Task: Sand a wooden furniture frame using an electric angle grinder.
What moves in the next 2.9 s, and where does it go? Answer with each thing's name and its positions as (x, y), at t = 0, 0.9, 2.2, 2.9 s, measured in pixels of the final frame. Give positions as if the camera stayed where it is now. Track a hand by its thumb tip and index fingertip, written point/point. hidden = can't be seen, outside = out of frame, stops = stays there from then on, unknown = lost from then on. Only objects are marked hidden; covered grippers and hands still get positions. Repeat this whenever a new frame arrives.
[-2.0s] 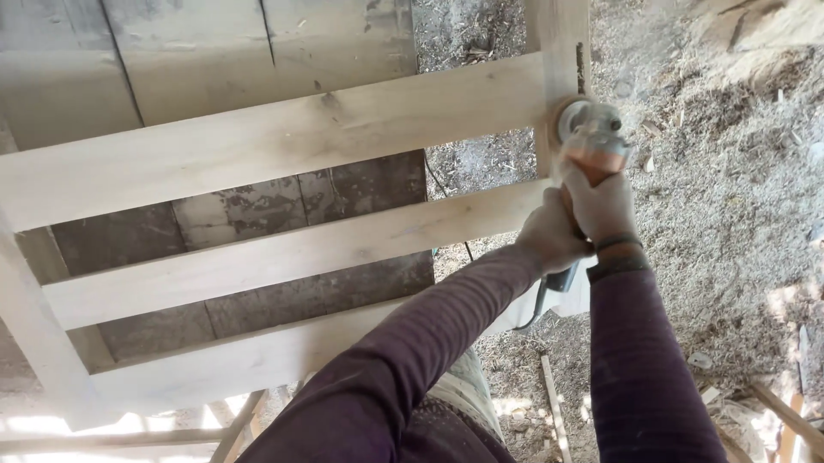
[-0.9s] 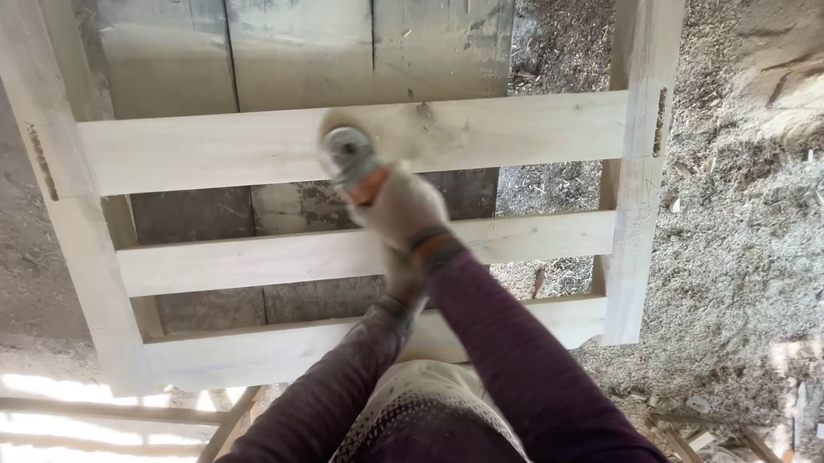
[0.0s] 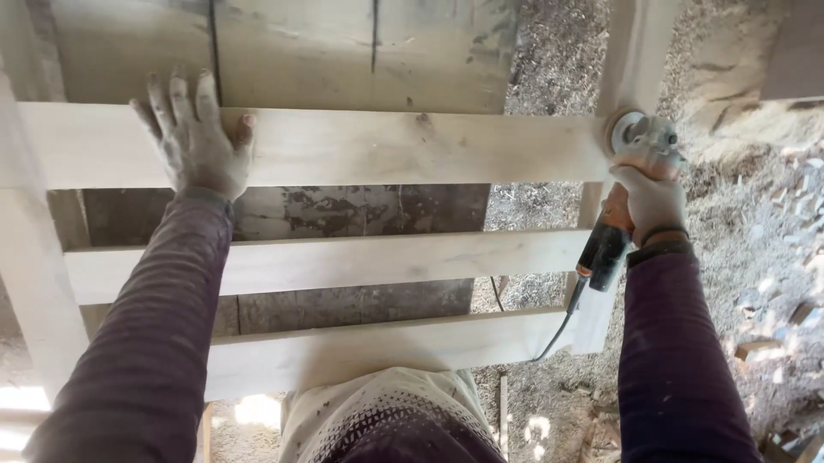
orange and black angle grinder: (633, 180) (445, 156) (669, 186) (765, 319)
left hand: (248, 108)/(200, 71) (234, 108)/(190, 65) (501, 132)/(471, 82) (582, 240)/(561, 193)
right hand: (617, 172)/(623, 163) (416, 168)/(429, 160) (647, 192)/(657, 178) (784, 301)/(757, 283)

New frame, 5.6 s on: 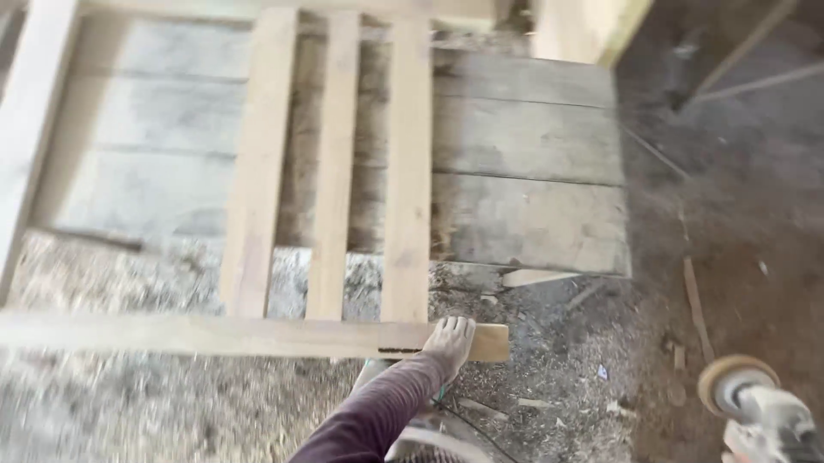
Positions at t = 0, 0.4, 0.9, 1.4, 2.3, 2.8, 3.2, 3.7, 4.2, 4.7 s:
orange and black angle grinder: hidden (535, 248) (270, 306) (271, 267) (237, 287) (255, 241) (258, 189) (277, 119) (253, 206) (268, 316)
left hand: (453, 356)/(466, 319) (333, 350)/(336, 347) (139, 347)/(167, 351) (139, 342)/(170, 349) stops

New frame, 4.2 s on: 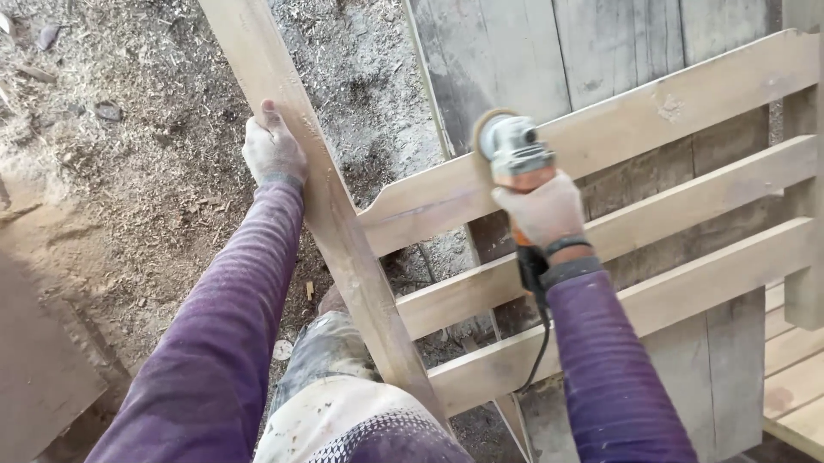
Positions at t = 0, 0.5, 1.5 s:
orange and black angle grinder: (524, 180) (395, 270) (582, 213)
right hand: (498, 191)/(521, 176) (389, 287)/(412, 260) (551, 216)/(570, 205)

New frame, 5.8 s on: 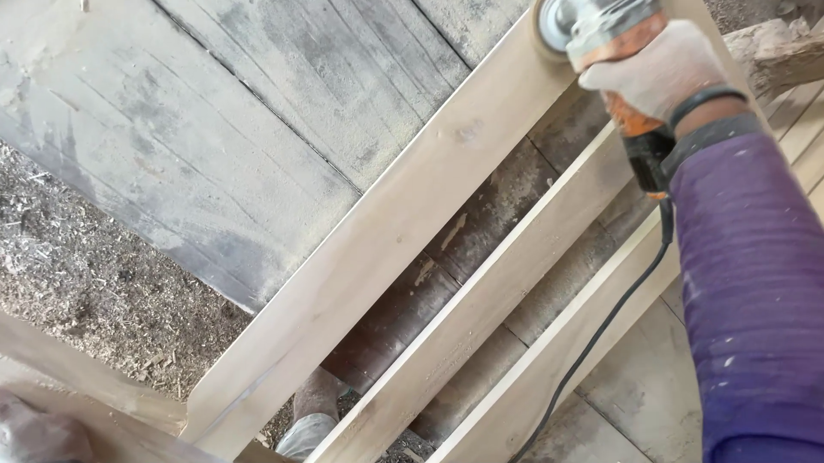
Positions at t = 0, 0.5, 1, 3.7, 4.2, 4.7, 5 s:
orange and black angle grinder: (628, 71) (657, 42) (521, 118) (558, 129) (664, 49) (565, 156) (491, 213)
right hand: (588, 76)/(626, 49) (608, 44)/(634, 17) (497, 143)/(528, 108) (532, 157)/(557, 120) (602, 13)/outside (536, 168)/(551, 144) (458, 230)/(475, 206)

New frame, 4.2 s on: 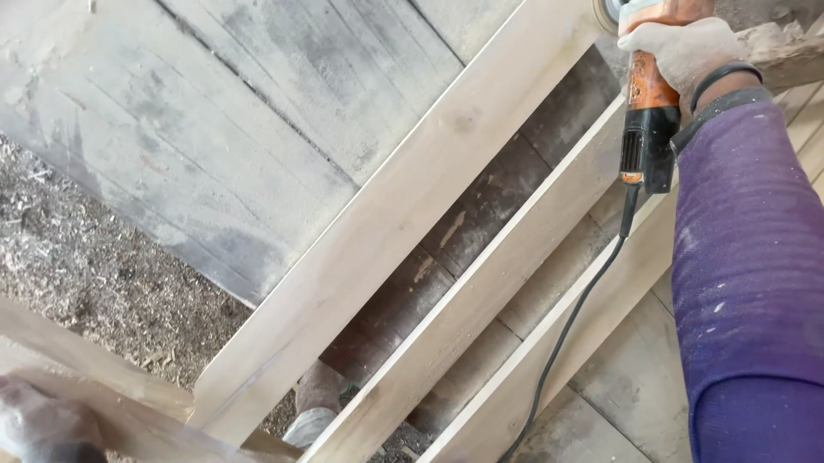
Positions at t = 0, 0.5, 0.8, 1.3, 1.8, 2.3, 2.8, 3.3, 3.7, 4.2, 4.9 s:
orange and black angle grinder: (657, 51) (560, 156) (488, 211) (337, 343) (457, 280) (443, 300) (321, 361) (481, 188) (555, 172) (345, 399) outside
right hand: (597, 16)/outside (532, 167)/(546, 144) (456, 227)/(472, 204) (323, 369)/(345, 326) (429, 302)/(449, 266) (413, 319)/(437, 291) (315, 381)/(335, 339) (452, 210)/(482, 185) (518, 168)/(529, 154) (318, 416)/(340, 377) outside

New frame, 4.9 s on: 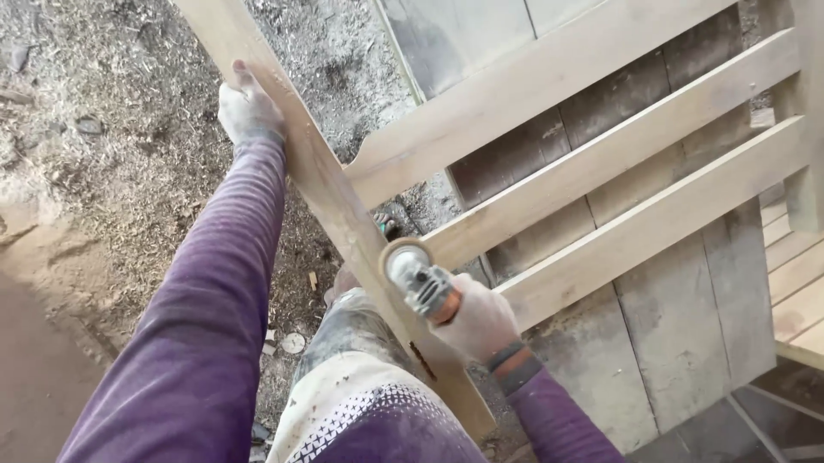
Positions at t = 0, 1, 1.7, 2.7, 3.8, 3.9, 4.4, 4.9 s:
orange and black angle grinder: (438, 301) (448, 295) (446, 309) (526, 297) (501, 288) (469, 301) (506, 293) (610, 233)
left hand: (230, 62)/(249, 86) (233, 61)/(247, 87) (230, 60)/(242, 83) (226, 56)/(239, 81) (216, 57)/(232, 84) (216, 57)/(231, 84) (209, 52)/(228, 79) (207, 55)/(215, 83)
right hand: (429, 313)/(434, 279) (432, 301)/(454, 295) (430, 319)/(455, 303) (502, 300)/(528, 294) (479, 291)/(503, 272) (451, 298)/(478, 291) (487, 293)/(513, 271) (586, 238)/(617, 237)

